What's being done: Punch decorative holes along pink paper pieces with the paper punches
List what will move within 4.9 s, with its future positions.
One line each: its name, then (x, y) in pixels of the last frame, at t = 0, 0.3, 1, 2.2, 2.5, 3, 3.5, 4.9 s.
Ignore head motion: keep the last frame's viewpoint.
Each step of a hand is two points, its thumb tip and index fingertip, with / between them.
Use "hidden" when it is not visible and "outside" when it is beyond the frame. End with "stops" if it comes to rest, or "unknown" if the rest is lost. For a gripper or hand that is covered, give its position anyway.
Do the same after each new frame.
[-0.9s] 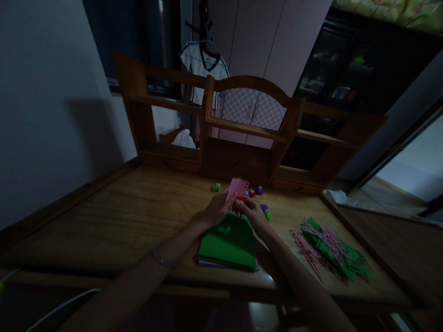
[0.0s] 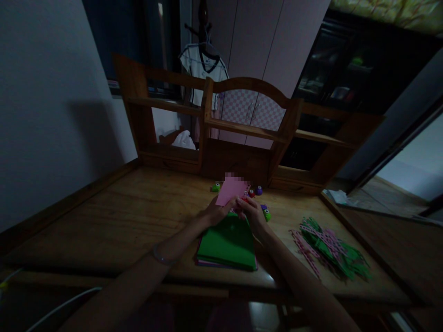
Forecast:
left hand: (236, 198)/(238, 203) (236, 198)/(237, 205) (235, 194)/(237, 198) (235, 198)/(237, 211) (235, 195)/(236, 201) (234, 193)/(236, 198) (234, 193)/(236, 195) (233, 193)/(236, 192)

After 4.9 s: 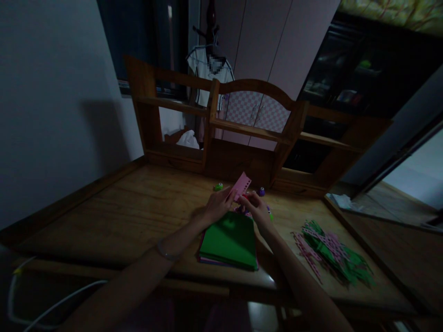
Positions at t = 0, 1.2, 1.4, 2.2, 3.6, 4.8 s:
pink paper piece: (239, 186) (237, 183) (236, 183) (232, 180) (235, 181) (228, 177)
red paper punch: (246, 196) (250, 194) (250, 195) (252, 192) (245, 197) (256, 202)
left hand: (236, 193)/(238, 192) (235, 189)/(237, 188) (235, 190)/(237, 190) (235, 190)/(235, 192) (236, 190)/(237, 197) (228, 185)/(229, 197)
right hand: (243, 198)/(244, 199) (257, 189)/(249, 193) (258, 189)/(250, 193) (257, 190)/(252, 192) (249, 194)/(245, 197) (250, 199)/(249, 199)

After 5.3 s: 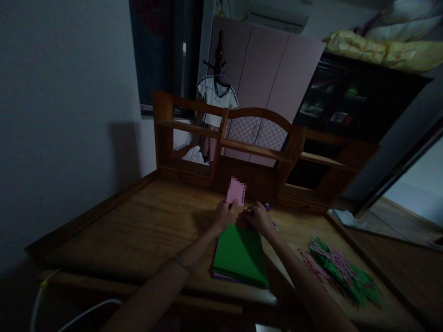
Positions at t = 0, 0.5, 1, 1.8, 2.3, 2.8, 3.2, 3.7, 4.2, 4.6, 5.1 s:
pink paper piece: (236, 193) (237, 193) (238, 193) (242, 197) (241, 197) (242, 198) (243, 199) (245, 202) stops
red paper punch: (248, 212) (254, 205) (257, 206) (256, 212) (256, 210) stops
left hand: (238, 200)/(239, 208) (238, 201)/(239, 210) (239, 202)/(239, 211) (245, 208)/(244, 214) (244, 207)/(243, 215) (245, 209)/(244, 217) (248, 209)/(249, 210) (247, 210)/(247, 213) (245, 211)/(244, 211) (245, 209)/(245, 209) (248, 208)/(248, 212)
right hand: (248, 214)/(248, 212) (255, 206)/(254, 200) (256, 211)/(254, 205) (258, 209)/(253, 211) (257, 208)/(252, 211) (256, 209)/(253, 212) (254, 215)/(250, 212) (249, 217)/(247, 216) stops

